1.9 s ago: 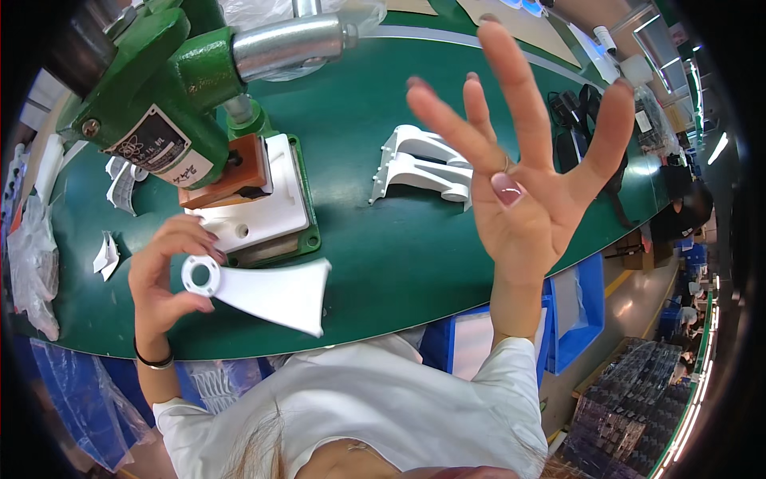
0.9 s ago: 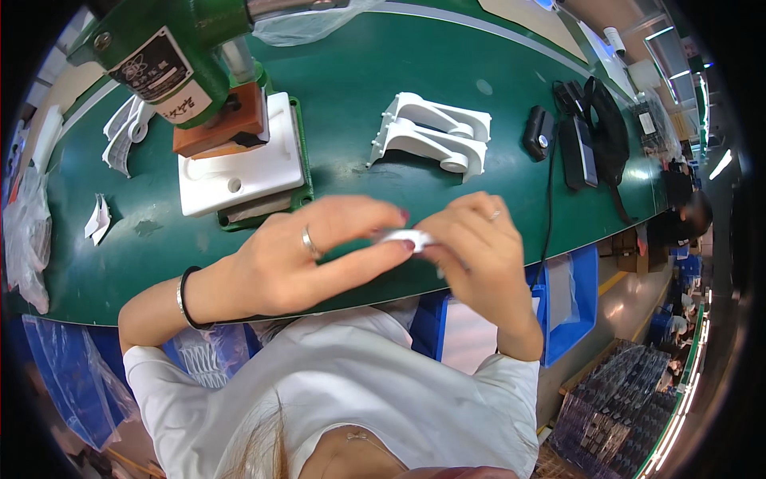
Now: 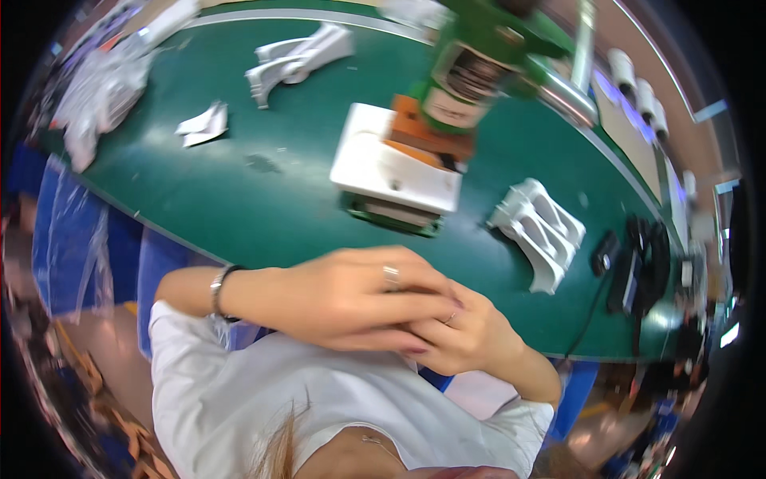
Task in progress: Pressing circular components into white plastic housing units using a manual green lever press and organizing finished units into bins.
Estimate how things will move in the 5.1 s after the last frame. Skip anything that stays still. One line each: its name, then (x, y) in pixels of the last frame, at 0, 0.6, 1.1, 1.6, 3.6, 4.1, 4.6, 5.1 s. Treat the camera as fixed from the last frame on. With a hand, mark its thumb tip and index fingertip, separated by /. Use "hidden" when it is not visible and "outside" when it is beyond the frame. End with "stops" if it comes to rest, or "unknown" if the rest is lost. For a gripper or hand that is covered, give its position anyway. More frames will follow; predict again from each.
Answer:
white plastic housing with ring end: hidden hidden hidden hidden (146, 203) (294, 228) (323, 242) (346, 240)
curved white plastic cover: (207, 132) (207, 132) (207, 132) (207, 132) (109, 142) (308, 268) (335, 256) (362, 253)
left hand: (415, 346)/(447, 311) (395, 350)/(410, 308) (435, 359)/(451, 315) (316, 197)/(285, 187) (141, 227)/(132, 201) (266, 229)/(285, 212) (306, 256)/(320, 226) (333, 244)/(339, 227)
right hand: (401, 337)/(399, 321) (379, 331)/(372, 310) (412, 343)/(403, 322) (388, 317)/(387, 308) (138, 167)/(137, 134) (363, 279)/(334, 256) (377, 279)/(367, 248) (394, 275)/(381, 244)

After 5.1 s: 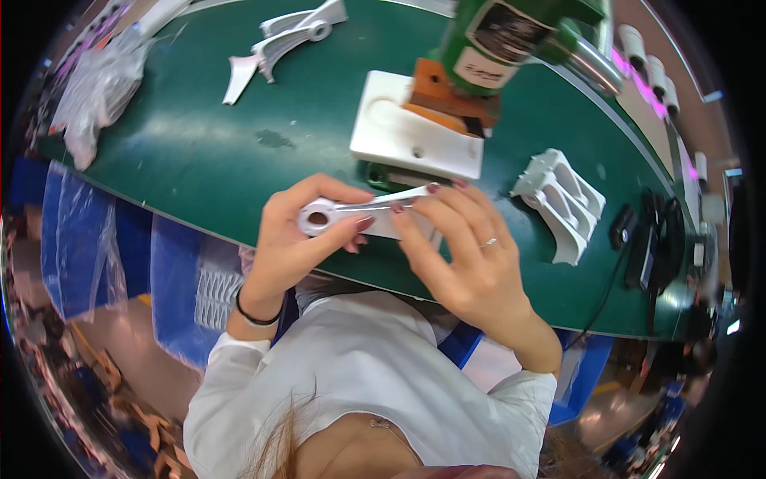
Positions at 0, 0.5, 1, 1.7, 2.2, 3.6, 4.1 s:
white plastic housing with ring end: (369, 211) (403, 217) (435, 189) (417, 125) (414, 121) (411, 146) (402, 183)
curved white plastic cover: (385, 224) (431, 225) (457, 205) hidden hidden hidden hidden
metal press lever with red tip: (606, 24) (606, 24) (606, 24) (606, 24) (661, 73) hidden (624, 35)
left hand: (355, 216)/(360, 197) (386, 226)/(389, 208) (414, 181)/(397, 152) (381, 138)/(390, 74) (397, 161)/(402, 73) (357, 134)/(369, 99) (388, 157)/(393, 163)
right hand: (421, 246)/(407, 213) (433, 243)/(451, 193) (450, 240)/(492, 172) (534, 143)/(532, 81) unknown

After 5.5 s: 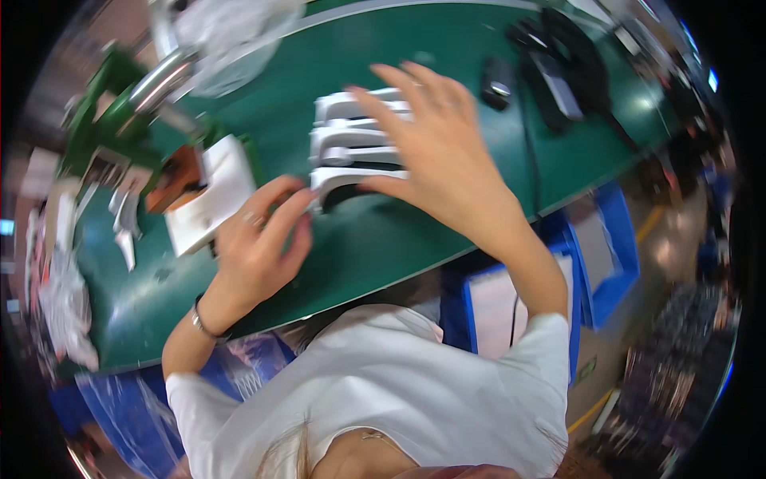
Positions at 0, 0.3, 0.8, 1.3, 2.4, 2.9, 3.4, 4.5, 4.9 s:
white plastic housing with ring end: (353, 156) (325, 154) (321, 170) (326, 151) hidden hidden hidden hidden hidden
white plastic housing with ring end: (353, 178) (336, 179) (332, 189) (337, 170) hidden hidden hidden hidden hidden
stack of white plastic housings: (353, 120) (323, 128) (316, 151) (326, 132) (586, 205) (574, 182) (574, 183) stops
left hand: (297, 215)/(309, 191) (275, 245)/(298, 234) (291, 259)/(316, 250) (317, 281)/(338, 271) (511, 223)/(516, 165) (368, 189)/(359, 144) (344, 180)/(321, 140) (377, 163)/(371, 133) (371, 166)/(361, 137)
right hand: (375, 171)/(362, 97) (365, 181)/(342, 94) (369, 197)/(326, 132) (372, 179)/(332, 111) (583, 215)/(598, 198) (570, 194)/(584, 175) (570, 196)/(582, 175) (596, 201)/(594, 202) (593, 192)/(590, 195)

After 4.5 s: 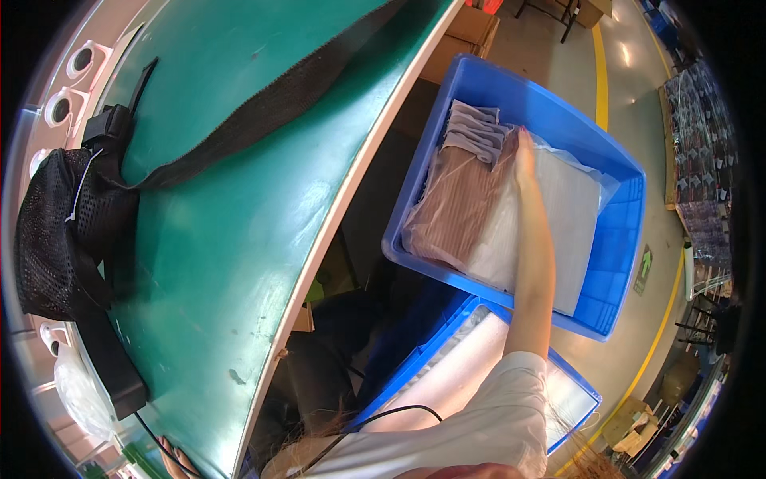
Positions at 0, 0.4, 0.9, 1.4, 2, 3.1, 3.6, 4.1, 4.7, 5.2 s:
left hand: (168, 451)/(150, 434) (168, 452)/(153, 435) (170, 455)/(153, 439) (243, 474)/(181, 440) (180, 455)/(159, 437) (208, 468)/(172, 443) (233, 475)/(176, 448) (189, 459)/(165, 441) (209, 463)/(171, 445) (212, 460)/(170, 438)
right hand: (515, 125)/(516, 122) (499, 121)/(502, 120) (491, 129)/(498, 124) (512, 131)/(501, 126) (490, 133)/(493, 125) (519, 113)/(508, 121) (507, 115)/(502, 114) (498, 128)/(500, 125) (468, 141)/(482, 122) (461, 155)/(465, 143)

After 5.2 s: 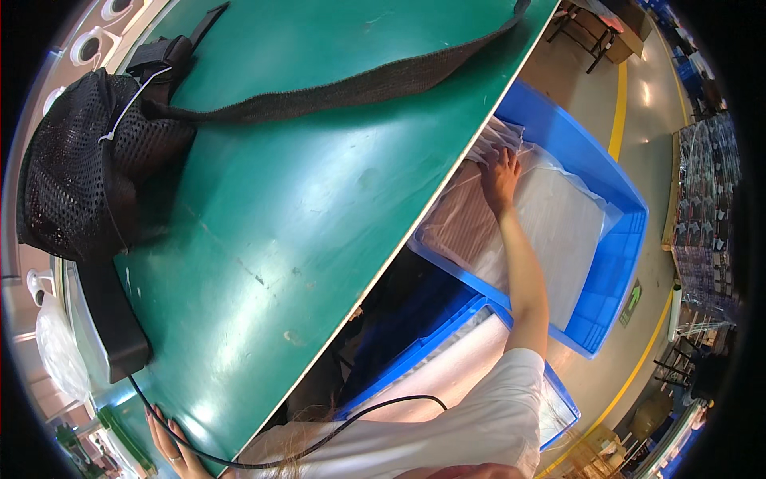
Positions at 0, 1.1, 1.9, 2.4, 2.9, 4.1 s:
white plastic housing with ring end: hidden hidden hidden hidden (119, 478) outside
left hand: (196, 434)/(155, 407) (164, 441)/(148, 413) (227, 439)/(177, 408) (261, 472)/(217, 453) outside outside
right hand: (481, 163)/(487, 152) (523, 149)/(523, 143) (551, 154)/(545, 146) unknown

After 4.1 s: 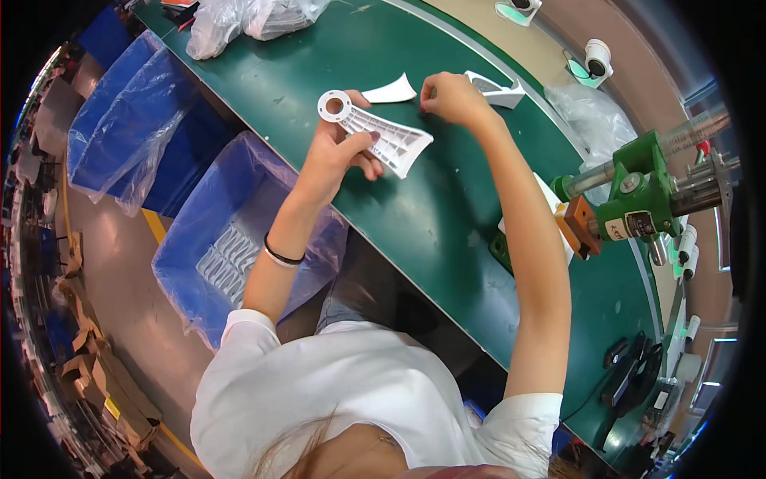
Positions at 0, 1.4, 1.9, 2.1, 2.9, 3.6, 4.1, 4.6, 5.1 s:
white plastic housing with ring end: (377, 132) (552, 253) (560, 260) (556, 264) (555, 259) (554, 222) stops
curved white plastic cover: (391, 91) (531, 271) (538, 284) (536, 283) (543, 272) hidden hidden hidden hidden
metal press lever with red tip: (691, 178) (691, 178) (691, 178) (691, 178) (691, 178) (691, 178) (717, 246) (637, 322) (694, 178)
left hand: (373, 134)/(366, 102) (517, 269)/(524, 237) (531, 284)/(536, 263) (528, 283)/(529, 267) (522, 251)/(543, 220) (519, 248)/(555, 177) (522, 253)/(561, 175) (518, 241)/(549, 185) (521, 214)/(543, 196)
right hand: (425, 103)/(427, 100) (564, 275)/(581, 268) (565, 284)/(583, 283) (562, 278)/(581, 284) (546, 281)/(577, 254) (605, 270)/(624, 245) (721, 211)/(734, 198) (613, 356)/(614, 368) (700, 214)/(684, 190)

